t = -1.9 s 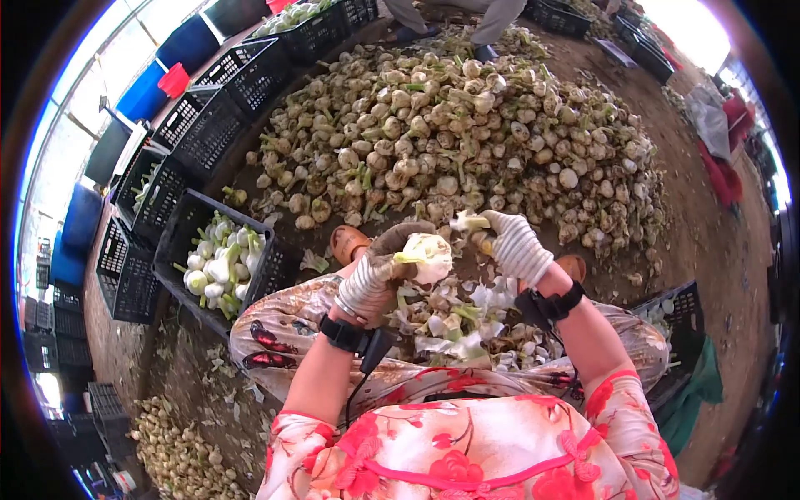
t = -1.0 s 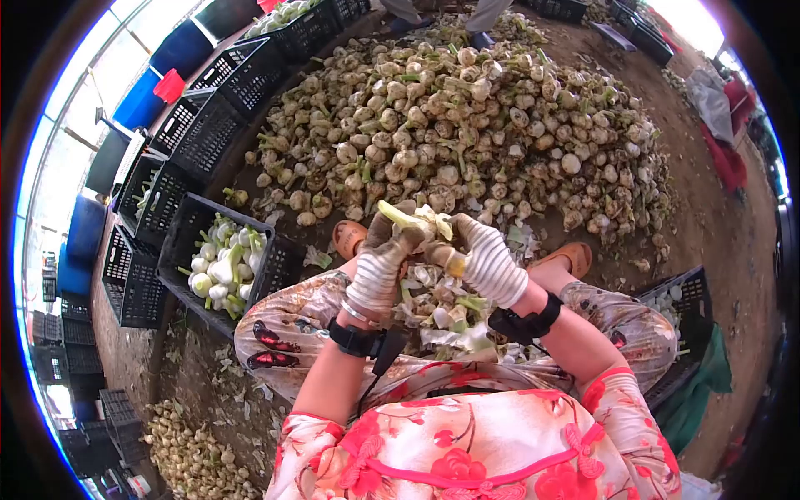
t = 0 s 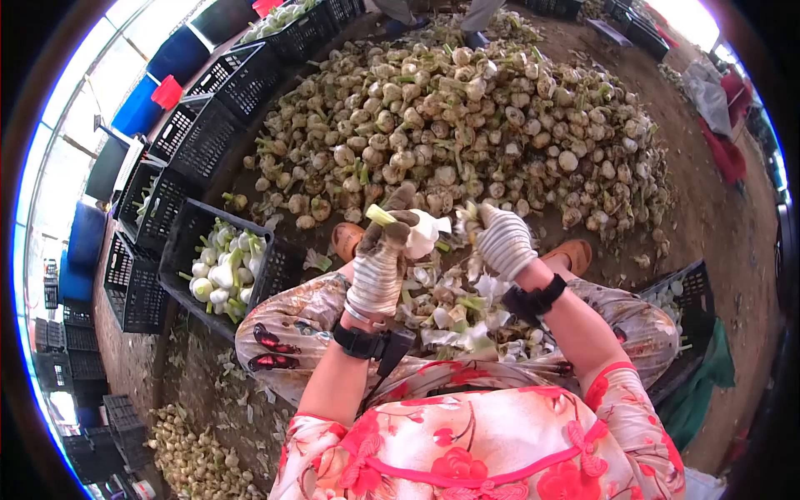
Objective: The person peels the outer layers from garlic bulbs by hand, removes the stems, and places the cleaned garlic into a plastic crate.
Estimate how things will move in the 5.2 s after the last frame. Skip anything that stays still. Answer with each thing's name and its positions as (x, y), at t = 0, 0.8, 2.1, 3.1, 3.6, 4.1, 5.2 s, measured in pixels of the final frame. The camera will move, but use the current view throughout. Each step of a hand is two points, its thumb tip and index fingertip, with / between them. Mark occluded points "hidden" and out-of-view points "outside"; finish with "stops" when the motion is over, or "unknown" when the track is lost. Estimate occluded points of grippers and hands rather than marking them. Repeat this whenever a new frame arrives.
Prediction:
garlic bulb with stem: (418, 232) (383, 241) (406, 234) (439, 245) (418, 234) (441, 251) (449, 244)
small yellow-handled knife: (474, 244) (454, 258) (449, 255) (454, 220) (482, 212) (450, 199) (467, 204)
left hand: (398, 224)/(413, 217) (352, 210)/(385, 207) (380, 212)/(381, 190) (435, 230)/(434, 218) (388, 212)/(403, 210) (421, 231)/(437, 227) (420, 227)/(427, 224)
right hand: (468, 227)/(479, 225) (437, 248)/(432, 240) (438, 251)/(438, 252) (448, 198)/(440, 188) (477, 197)/(466, 194) (443, 187)/(438, 186) (462, 184)/(457, 179)

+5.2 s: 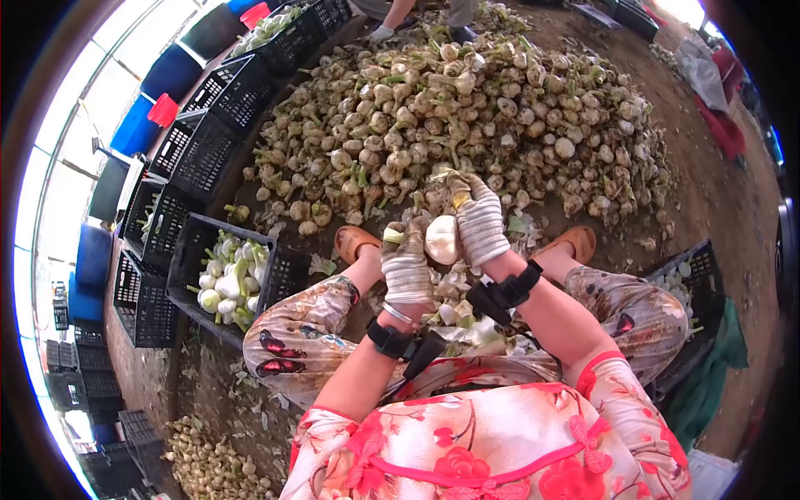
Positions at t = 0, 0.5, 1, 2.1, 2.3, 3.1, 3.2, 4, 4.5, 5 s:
garlic bulb with stem: (441, 239) (422, 238) (280, 239) (665, 188) (694, 217) hidden hidden hidden hidden hidden
garlic bulb with stem: hidden hidden hidden hidden (511, 194) (413, 237) (416, 240) (423, 244) (424, 237) (431, 220)
small yellow-handled knife: (459, 197) (445, 230) (475, 244) hidden hidden (435, 226) (441, 228) (452, 249) (465, 243) (472, 232)
left hand: (414, 224)/(421, 221) (404, 230)/(422, 225) (272, 253)/(275, 254) (575, 155)/(569, 154) (488, 180)/(479, 182) (400, 232)/(407, 218) (398, 233)/(409, 222) (428, 248)/(422, 221) (423, 240)/(432, 219) (442, 234)/(432, 198)
right hand: (452, 178)/(447, 174) (429, 216)/(419, 207) (467, 237)/(471, 245) (525, 207)/(528, 204) (510, 193)/(511, 188) (424, 220)/(419, 221) (427, 223)/(422, 225) (431, 238)/(429, 247) (454, 242)/(440, 235) (455, 223)/(452, 203)

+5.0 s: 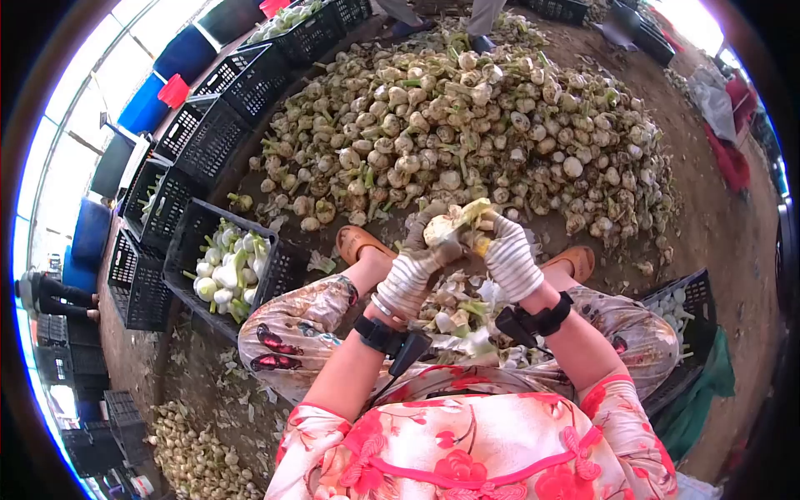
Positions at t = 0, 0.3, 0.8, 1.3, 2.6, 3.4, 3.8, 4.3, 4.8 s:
garlic bulb with stem: (441, 231) (433, 249) (422, 233) (431, 251) (407, 238) (570, 205) hidden hidden hidden
garlic bulb with stem: hidden hidden hidden hidden hidden hidden hidden (518, 189) (475, 191)
small yellow-handled knife: (480, 246) (489, 249) (479, 247) (479, 260) (463, 257) hidden hidden (509, 199) (501, 205)
left hand: (452, 246)/(444, 209) (436, 267)/(440, 231) (438, 250)/(422, 209) (435, 265)/(427, 222) (391, 217)/(412, 205) (560, 186)/(568, 191) (466, 216)/(472, 221) (448, 255)/(445, 249) (461, 198)/(464, 202)
right hand: (464, 236)/(463, 216) (474, 242)/(459, 229) (457, 243)/(451, 228) (463, 247)/(456, 228) (454, 250)/(463, 235) (469, 286)/(467, 290) (485, 270)/(489, 273) (510, 195)/(515, 197) (477, 195)/(482, 184)

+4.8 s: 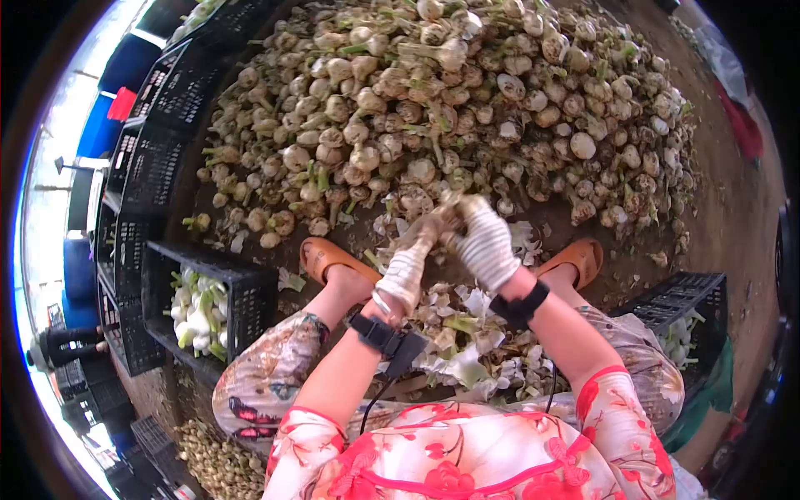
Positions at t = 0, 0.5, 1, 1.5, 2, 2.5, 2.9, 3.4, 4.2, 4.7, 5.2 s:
garlic bulb with stem: (448, 215) (388, 338) (387, 369) (376, 372) (374, 329) (388, 414) (365, 356) (324, 308) (462, 283) (235, 312) hidden
small yellow-handled knife: (486, 233) (443, 334) (448, 374) (442, 388) (426, 360) (462, 372) (409, 405) (447, 342) (483, 273) (481, 240) (474, 273)
left hand: (429, 229)/(436, 227) (393, 355)/(386, 301) (408, 384)/(375, 339) (350, 358)/(394, 358) (384, 341)/(350, 320) (375, 441)/(398, 381) (346, 338)/(362, 317) (302, 300)/(322, 291) (392, 300)/(386, 280) (219, 319)/(241, 303) (396, 282)/(396, 265)
right hand: (451, 223)/(457, 206) (415, 324)/(406, 312) (416, 374)/(408, 361) (419, 376)/(410, 351) (412, 342)/(414, 329) (433, 369)/(424, 347) (393, 392)/(384, 381) (420, 361)/(428, 345) (470, 261)/(454, 266) (476, 239)/(480, 226) (476, 215)/(474, 207)

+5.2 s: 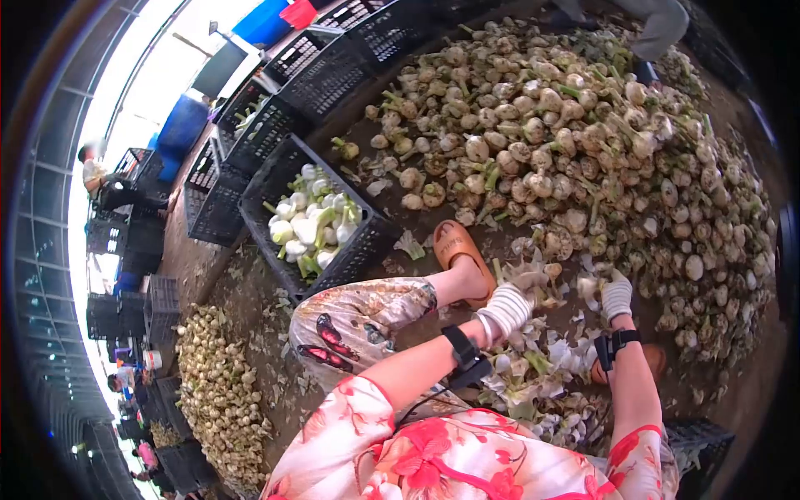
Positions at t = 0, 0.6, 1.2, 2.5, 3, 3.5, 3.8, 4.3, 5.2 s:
garlic bulb with stem: (600, 272) (557, 353) (549, 348) (549, 320) (520, 381) (539, 332) (522, 355) (532, 334) (531, 293)
small yellow-handled knife: (600, 318) (594, 359) (588, 367) (582, 349) (579, 353) (576, 358) (573, 353) (568, 346) (574, 357)
left hand: (535, 295)/(541, 283) (547, 343)/(570, 326) (552, 367)/(561, 327) (548, 337)/(552, 303) (495, 386)/(533, 357) (530, 332)/(531, 316) (500, 348)/(517, 331) (528, 320)/(540, 294) (509, 272)/(516, 280)
right hand: (602, 279)/(603, 272) (584, 343)/(574, 332) (575, 353)/(569, 344) (575, 331)/(575, 314) (549, 389)/(540, 362) (568, 341)/(567, 329) (599, 329)/(595, 306) (553, 340)/(559, 326) (577, 342)/(582, 326)

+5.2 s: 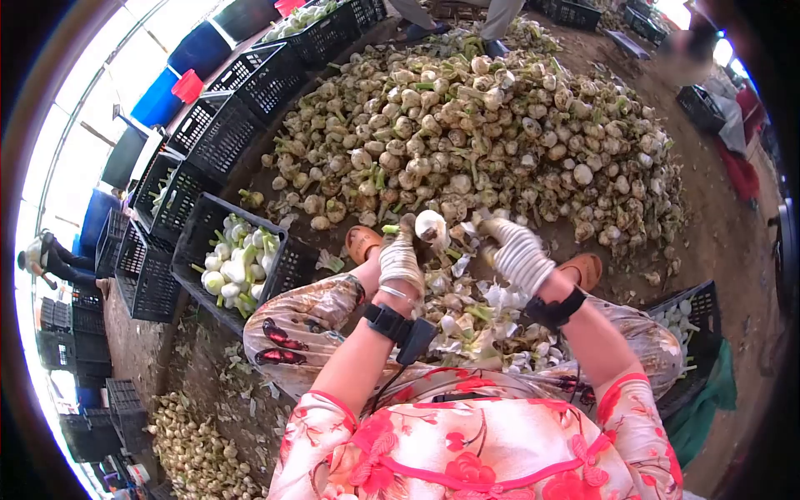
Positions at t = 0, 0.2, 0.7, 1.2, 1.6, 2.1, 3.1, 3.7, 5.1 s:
garlic bulb with stem: (430, 227) (448, 236) (450, 243) (443, 251) (709, 294) hidden hidden hidden hidden
garlic bulb with stem: hidden hidden hidden hidden hidden hidden (441, 207) (440, 256) (425, 235)
small yellow-handled knife: (488, 254) (464, 256) (469, 265) hidden hidden hidden hidden (470, 249) (486, 234)
left hand: (404, 216)/(415, 225) (428, 225)/(426, 233) (437, 228)/(429, 236) (428, 217)/(441, 224) (619, 239)/(623, 241) (478, 256)/(476, 248) (438, 214)/(419, 191) (421, 224)/(437, 213) (414, 241)/(415, 206)
right hand: (481, 239)/(480, 228) (454, 247)/(465, 232) (465, 248)/(471, 243) (494, 268)/(499, 261) (537, 258)/(540, 257) (576, 222)/(585, 213) (465, 198)/(452, 201) (451, 242)/(447, 237) (472, 226)/(463, 214)

